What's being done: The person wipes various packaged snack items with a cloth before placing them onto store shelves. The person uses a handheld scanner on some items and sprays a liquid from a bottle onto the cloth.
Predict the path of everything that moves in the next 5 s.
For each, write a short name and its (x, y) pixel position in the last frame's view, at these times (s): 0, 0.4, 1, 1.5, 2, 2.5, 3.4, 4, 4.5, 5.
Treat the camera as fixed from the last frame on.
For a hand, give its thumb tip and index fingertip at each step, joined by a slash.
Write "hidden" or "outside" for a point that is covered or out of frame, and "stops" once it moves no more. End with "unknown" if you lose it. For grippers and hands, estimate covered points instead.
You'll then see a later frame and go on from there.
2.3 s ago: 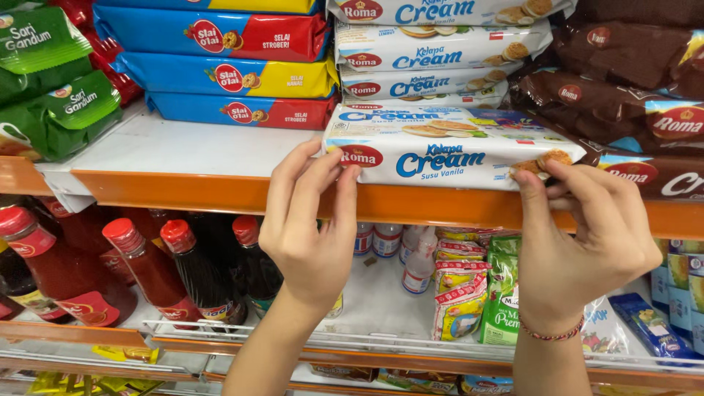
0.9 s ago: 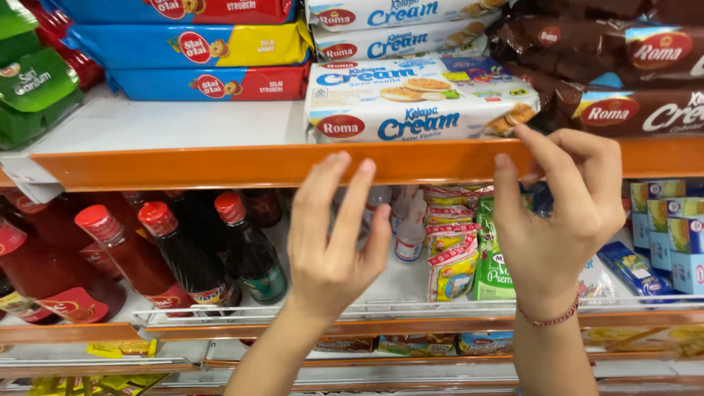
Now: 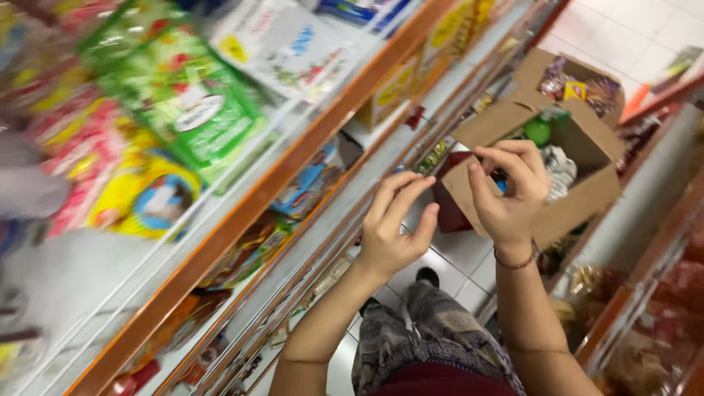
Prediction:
blue and purple Slai O'lai biscuit pack: hidden (500, 138) (500, 138) (508, 140) (522, 140) (559, 124) (504, 127) (478, 133) (370, 167) (171, 263)
white checkered cloth: (558, 171) (558, 171) (532, 116) (497, 133) (482, 146) (484, 140) (495, 191) (495, 191) hidden hidden
left hand: (432, 204)/(427, 178) (520, 140)/(523, 122) (532, 134)/(539, 96) (513, 134)/(522, 106) (514, 130)/(503, 105) (528, 138)/(513, 109) (510, 99)/(498, 91) (511, 163)/(454, 128) (412, 308)/(320, 305) outside
right hand: (474, 161)/(481, 149) (570, 125)/(574, 116) (537, 120)/(563, 97) (531, 105)/(567, 96) (534, 100)/(582, 88) (568, 84)/(634, 69) (583, 92)/(594, 70) (595, 96)/(609, 61) (489, 158)/(489, 103) outside/(167, 363)

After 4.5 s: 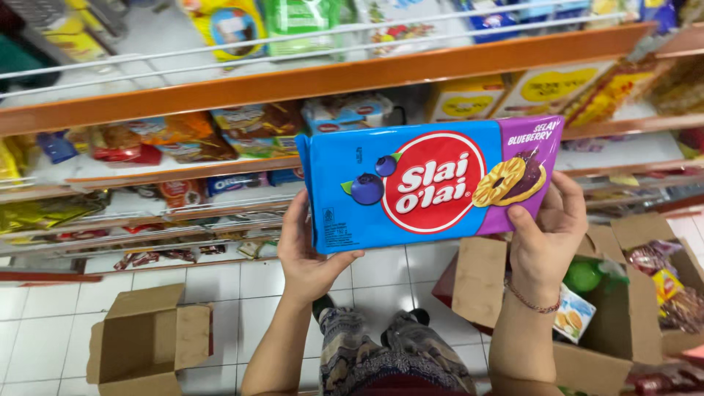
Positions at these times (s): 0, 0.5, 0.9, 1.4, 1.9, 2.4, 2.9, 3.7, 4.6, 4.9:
blue and purple Slai O'lai biscuit pack: (431, 183) (197, 115) (37, 34) outside outside outside outside outside outside outside
left hand: (360, 253)/(308, 192) outside outside outside outside outside outside outside outside (105, 128)/(93, 94)
right hand: (512, 207)/(550, 171) (165, 193)/(219, 72) outside outside outside outside outside outside outside (195, 109)/(187, 85)

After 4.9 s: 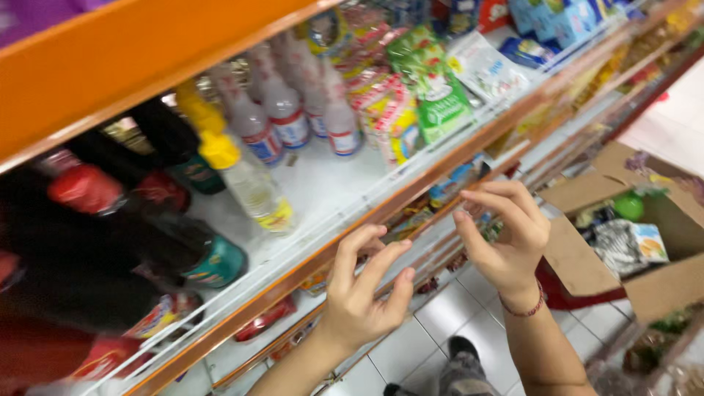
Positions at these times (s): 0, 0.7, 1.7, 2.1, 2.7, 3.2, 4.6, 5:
white Roma Kelapa Cream biscuit pack: (645, 244) (645, 244) (603, 177) (607, 181) (646, 174) (684, 179) outside outside
white checkered cloth: (614, 244) (614, 244) (579, 194) (595, 198) stops
olive green cloth: (594, 218) (594, 218) (594, 218) (594, 218) (619, 146) (682, 140) (693, 161) outside
left hand: (406, 269)/(402, 243) (587, 211)/(593, 199) (577, 205)/(572, 206) (563, 172)/(552, 172) (609, 160)/(601, 158) (693, 163)/(687, 140) (689, 199)/(698, 168) outside
right hand: (458, 211)/(469, 193) (636, 215)/(642, 208) (597, 182)/(599, 185) (603, 185)/(606, 187) (638, 182)/(667, 182) (699, 184)/(677, 165) outside outside

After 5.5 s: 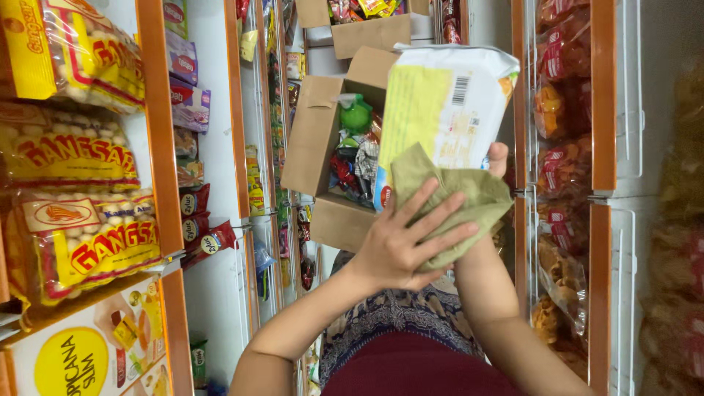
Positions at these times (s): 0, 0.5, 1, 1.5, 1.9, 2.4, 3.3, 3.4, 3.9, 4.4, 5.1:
white Roma Kelapa Cream biscuit pack: (445, 126) (423, 169) (456, 172) (454, 180) (451, 171) (428, 192) (444, 135) (448, 131) (390, 127) (448, 125) (428, 123)
white checkered cloth: (367, 163) (367, 163) (367, 163) (360, 159) (366, 152) (365, 186) (394, 219) (360, 213) (365, 241) (417, 218) (420, 206)
olive green cloth: (451, 204) (349, 62) (342, 110) (320, 110) stops
left hand: (458, 257)/(477, 218) (354, 97)/(351, 69) (368, 127)/(352, 107) (358, 165)/(370, 145) (355, 165)/(374, 148) (414, 196)/(392, 159) (414, 250)/(417, 227) (391, 230)/(373, 198) (383, 219)/(354, 197) (431, 272)/(459, 237) (450, 231)/(468, 213)
right hand: (473, 159)/(432, 126) (468, 165)/(426, 137) (487, 174)/(453, 145) (484, 180)/(457, 157) (473, 172)/(445, 149) (437, 191)/(405, 177) (486, 141)/(434, 102) (498, 148)/(434, 95) (444, 141)/(432, 108) (505, 137)/(458, 99) (461, 133)/(407, 97)

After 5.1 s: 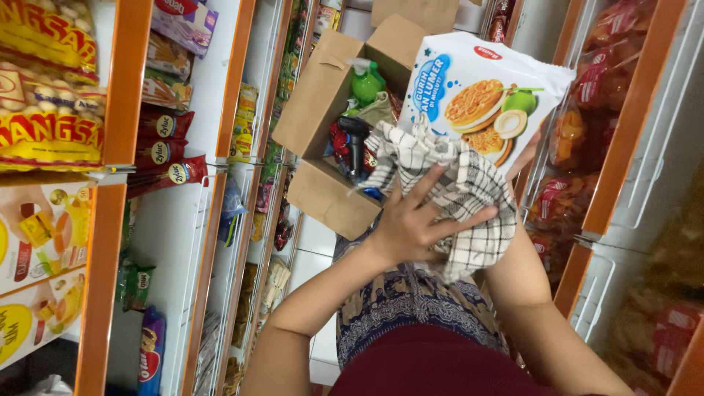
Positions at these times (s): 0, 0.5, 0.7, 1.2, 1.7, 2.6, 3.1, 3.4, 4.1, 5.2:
white Roma Kelapa Cream biscuit pack: (484, 116) (443, 190) (455, 194) (453, 146) (401, 119) (443, 113) (435, 118) (430, 119) (442, 127) (365, 259)
white checkered cloth: (449, 198) (400, 71) (400, 106) (396, 162) stops
black handheld barcode scanner: (354, 137) (354, 137) (354, 137) (354, 137) (351, 112) (347, 90) (346, 119) (370, 129) (358, 112) hidden
left hand: (467, 233)/(498, 218) (396, 76)/(387, 58) (388, 97)/(390, 80) (402, 123)/(402, 108) (398, 138)/(363, 109) (361, 119)/(335, 101) (365, 152)/(357, 146) (386, 164)/(373, 149) (367, 145)/(346, 121) (331, 270)/(319, 201)
right hand: (518, 134)/(468, 84) (488, 173)/(449, 141) (508, 181)/(473, 145) (480, 129)/(459, 107) (450, 135)/(481, 107) (468, 143)/(473, 118) (468, 140)/(466, 112) (463, 136)/(459, 111) (460, 156)/(469, 130) (426, 271)/(447, 171)

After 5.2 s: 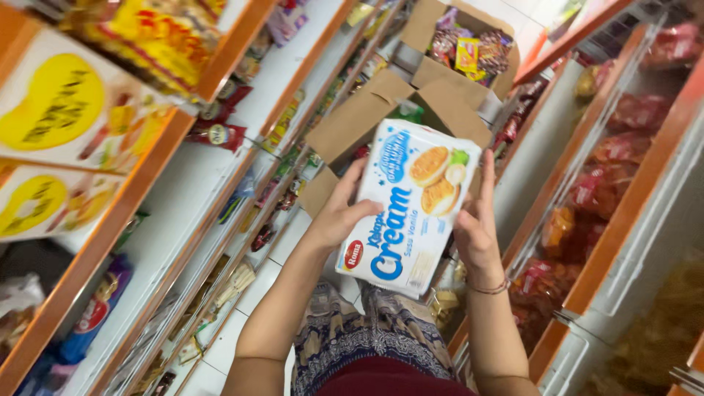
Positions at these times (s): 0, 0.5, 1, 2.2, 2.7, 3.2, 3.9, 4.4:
white Roma Kelapa Cream biscuit pack: (409, 207) (261, 302) outside hidden hidden hidden hidden hidden
left hand: (380, 210)/(378, 158) outside/(97, 323) outside unknown
right hand: (463, 214)/(485, 152) (326, 296)/(310, 219) outside unknown

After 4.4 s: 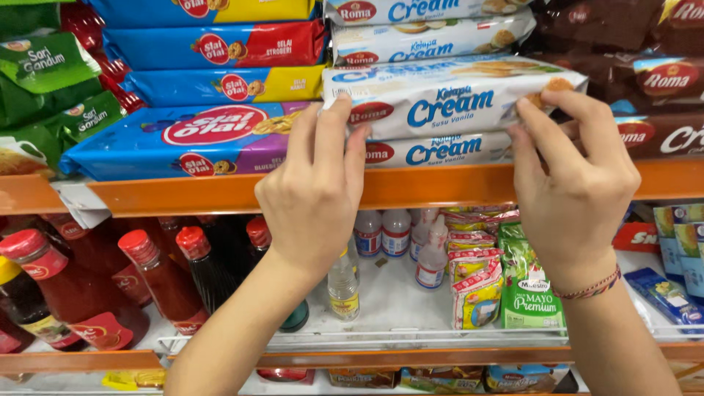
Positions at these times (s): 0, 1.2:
left hand: (362, 129)/(343, 99) outside
right hand: (519, 129)/(526, 106) outside

